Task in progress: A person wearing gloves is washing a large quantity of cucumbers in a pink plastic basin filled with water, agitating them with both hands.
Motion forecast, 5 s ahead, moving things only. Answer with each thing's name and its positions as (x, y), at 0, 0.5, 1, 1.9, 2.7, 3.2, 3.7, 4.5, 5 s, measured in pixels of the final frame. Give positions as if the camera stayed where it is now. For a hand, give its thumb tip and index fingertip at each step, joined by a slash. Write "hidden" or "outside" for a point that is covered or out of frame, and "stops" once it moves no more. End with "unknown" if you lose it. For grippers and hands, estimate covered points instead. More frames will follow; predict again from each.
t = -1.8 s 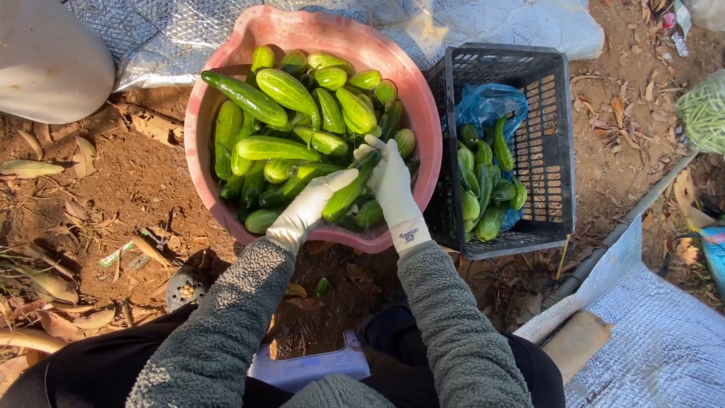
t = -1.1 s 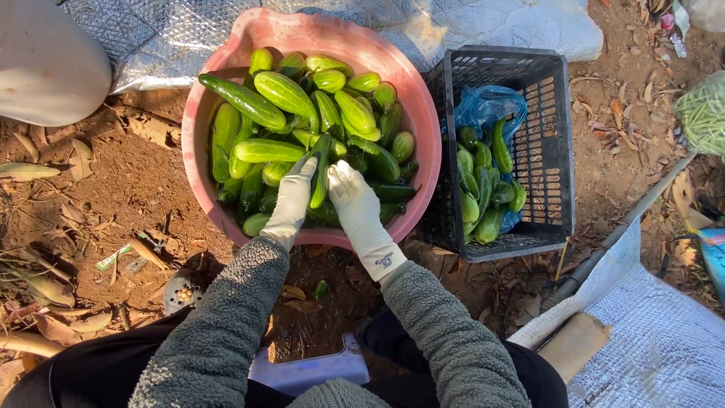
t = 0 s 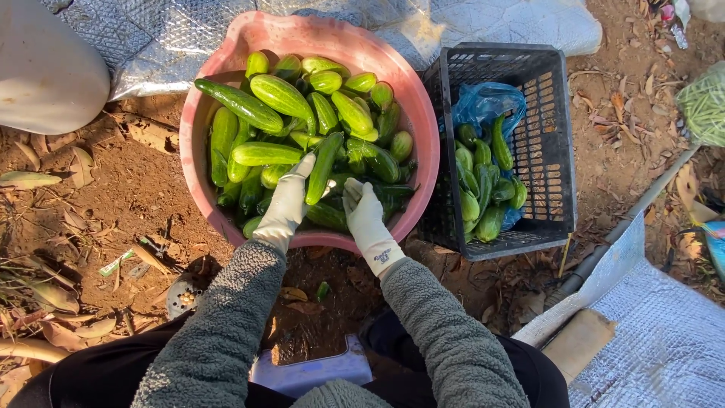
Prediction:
dark green cucumber: (323, 168) (317, 158) (345, 187) (338, 197) (340, 186) (498, 171) (478, 168) stops
green cucumber: hidden hidden hidden hidden hidden (326, 178) (342, 185) (331, 180) (351, 169)
left hand: (314, 155)/(314, 151) (311, 159)/(311, 146) (355, 170)/(358, 161) (342, 195)/(331, 186) (330, 178)/(312, 188) (330, 192)/(317, 194) (322, 189)/(321, 160) (323, 195)/(318, 173) (342, 167)/(336, 157)
right hand: (366, 182)/(350, 179) (340, 171)/(336, 162) (364, 133)/(371, 117) (336, 216)/(343, 197) (372, 177)/(365, 191) (499, 173)/(492, 189) (385, 155)/(382, 149) (349, 195)/(341, 169) (357, 181)/(357, 155)

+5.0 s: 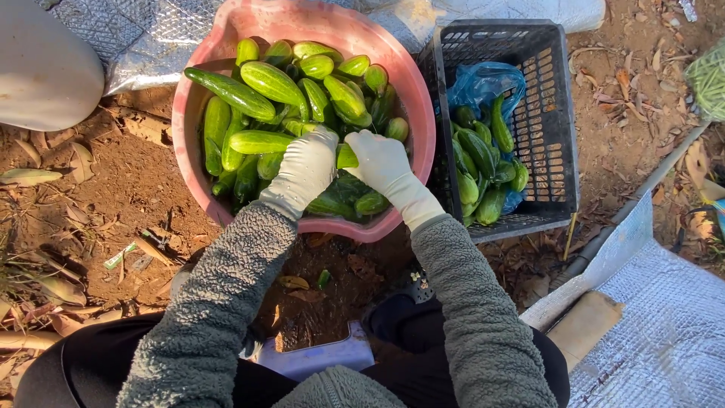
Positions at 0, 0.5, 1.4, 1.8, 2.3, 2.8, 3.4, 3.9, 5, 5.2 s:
green cucumber: (343, 156) (343, 154) (328, 172) (327, 170) (337, 140) (328, 155) (328, 172) (329, 171) (327, 162) (330, 171)
left hand: (335, 155)/(329, 145) (335, 133)/(328, 137) (316, 186)/(308, 167) (322, 183)/(312, 167) (339, 125)/(336, 119) (320, 168)/(314, 137) (320, 187)/(313, 157) (326, 181)/(323, 153) (331, 174)/(321, 132) (327, 180)/(322, 147)
right hand: (349, 168)/(349, 143) (348, 175)/(358, 163) (339, 183)/(346, 171) (336, 180)/(338, 161) (324, 162)/(338, 157) (334, 161)/(333, 137) (338, 179)/(337, 160) (338, 182)/(338, 162) (328, 178)/(334, 154) (331, 185)/(336, 162)

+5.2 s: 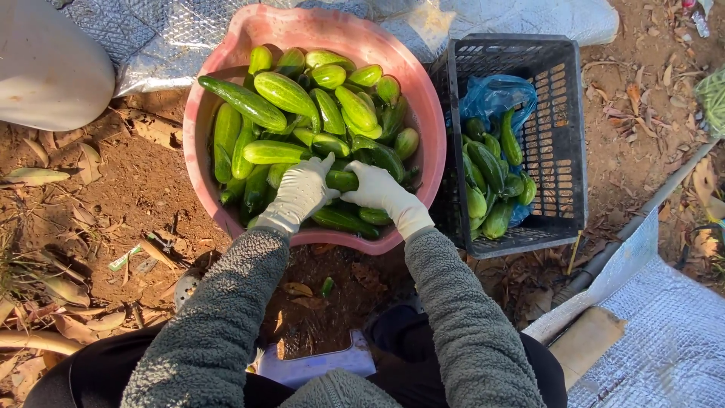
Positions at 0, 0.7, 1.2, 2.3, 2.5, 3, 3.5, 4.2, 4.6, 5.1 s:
green cucumber: (340, 180) (337, 179) (346, 161) (340, 179) (338, 180) (345, 169) (337, 169) (339, 180) (339, 179) (354, 159)
left hand: (336, 189)/(332, 156) (333, 190)/(331, 161) (332, 167)/(344, 130) (332, 190)/(332, 162) (331, 191)/(332, 162) (334, 155)/(346, 133) (358, 188)/(335, 178) (337, 189)/(335, 163) (336, 195)/(332, 161) (348, 140)/(347, 127)
right hand: (340, 196)/(346, 172) (350, 187)/(351, 179) (349, 182)/(347, 164) (347, 190)/(348, 169) (356, 189)/(354, 177) (346, 182)/(350, 168) (355, 165)/(348, 154) (339, 195)/(349, 173) (347, 187)/(351, 173) (347, 182)/(355, 159)

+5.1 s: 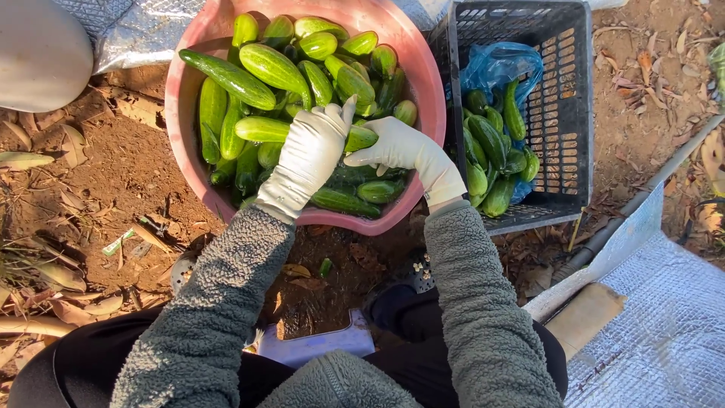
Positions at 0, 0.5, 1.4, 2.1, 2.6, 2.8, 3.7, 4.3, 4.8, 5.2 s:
green cucumber: (350, 137) (335, 155) (334, 162) (351, 135) (342, 139) (341, 148) (335, 151) (345, 140) (339, 154) (336, 160)
left hand: (343, 116)/(341, 102) (350, 137)/(330, 152) (328, 176)/(327, 141) (353, 131)/(340, 119) (365, 158)/(343, 127) (351, 153)/(329, 118) (323, 169)/(323, 120) (343, 154)/(340, 111) (340, 165)/(326, 126) (335, 173)/(331, 128)
right hand: (342, 162)/(351, 137) (358, 152)/(345, 136) (346, 173)/(349, 155) (365, 148)/(357, 124) (345, 143)/(334, 118) (341, 161)/(348, 133) (333, 165)/(344, 144) (355, 150)/(355, 136) (342, 166)/(343, 139) (346, 173)/(347, 153)

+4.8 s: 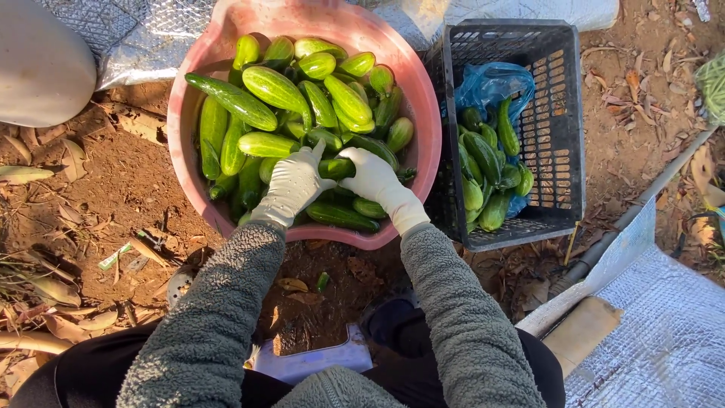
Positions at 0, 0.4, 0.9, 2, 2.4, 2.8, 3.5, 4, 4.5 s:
green cucumber: (334, 169) (331, 175) (332, 148) (331, 156) (333, 171) (339, 172) (342, 158) (334, 147) (333, 172)
left hand: (335, 180)/(321, 141) (330, 187)/(326, 143) (340, 165)/(324, 138) (336, 170)/(321, 146) (335, 183)/(327, 151) (331, 187)/(335, 147) (351, 174)/(341, 133) (328, 125)/(323, 135) (314, 144)/(309, 157)
right hand: (337, 181)/(338, 154) (341, 187)/(342, 167) (344, 159)/(339, 118) (340, 209)/(346, 209) (336, 181)/(335, 159) (340, 184)/(350, 166) (355, 129)/(356, 147) (341, 141)/(337, 123) (337, 183)/(346, 158)

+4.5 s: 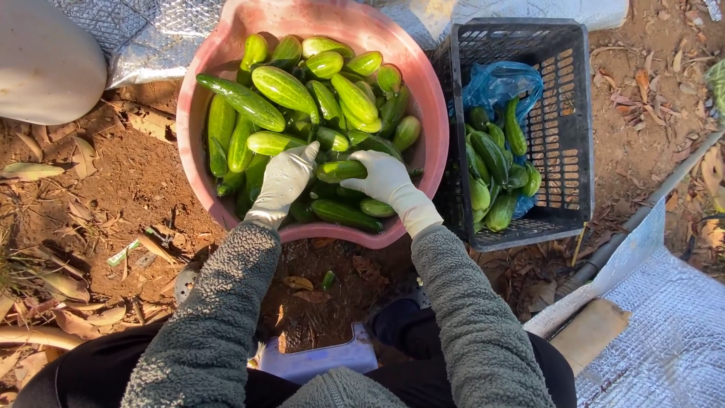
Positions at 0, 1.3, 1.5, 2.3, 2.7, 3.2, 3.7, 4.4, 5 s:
green cucumber: (339, 171) (355, 150) (322, 142) (324, 144) (340, 170) (348, 153) (343, 168) (346, 148) (350, 153)
left hand: (320, 143)/(315, 156) (373, 167)/(357, 139) (330, 141)/(311, 140) (310, 138)/(308, 153) (348, 159)/(349, 172) (347, 168)/(339, 136) (331, 182)/(328, 161) (370, 177)/(352, 156) (342, 163)/(335, 148)
right hand: (343, 183)/(352, 158) (361, 122)/(357, 163) (371, 128)/(354, 135) (334, 139)/(344, 124) (347, 137)/(350, 136) (347, 177)/(357, 158) (343, 181)/(354, 166) (368, 144)/(347, 122) (352, 171)/(356, 138)

